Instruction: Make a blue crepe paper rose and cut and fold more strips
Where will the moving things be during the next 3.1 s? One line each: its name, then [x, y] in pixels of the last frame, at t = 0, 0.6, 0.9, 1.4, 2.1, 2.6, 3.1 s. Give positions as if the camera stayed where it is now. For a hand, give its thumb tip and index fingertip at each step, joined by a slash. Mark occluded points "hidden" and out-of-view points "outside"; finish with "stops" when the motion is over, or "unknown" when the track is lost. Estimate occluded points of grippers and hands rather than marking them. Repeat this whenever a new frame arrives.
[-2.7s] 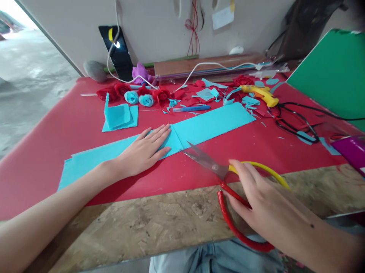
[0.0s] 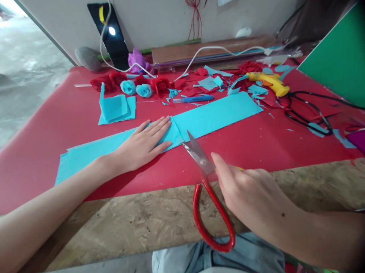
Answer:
scissors with red and yellow handles: [208, 171] [207, 172] [207, 169] [207, 167] [207, 168] [203, 163] [203, 160]
right hand: [234, 178]/[216, 154] [238, 180]/[215, 155] [236, 178]/[215, 151] [233, 174]/[215, 147] [236, 176]/[215, 148] [231, 169]/[211, 143] [229, 170]/[210, 142]

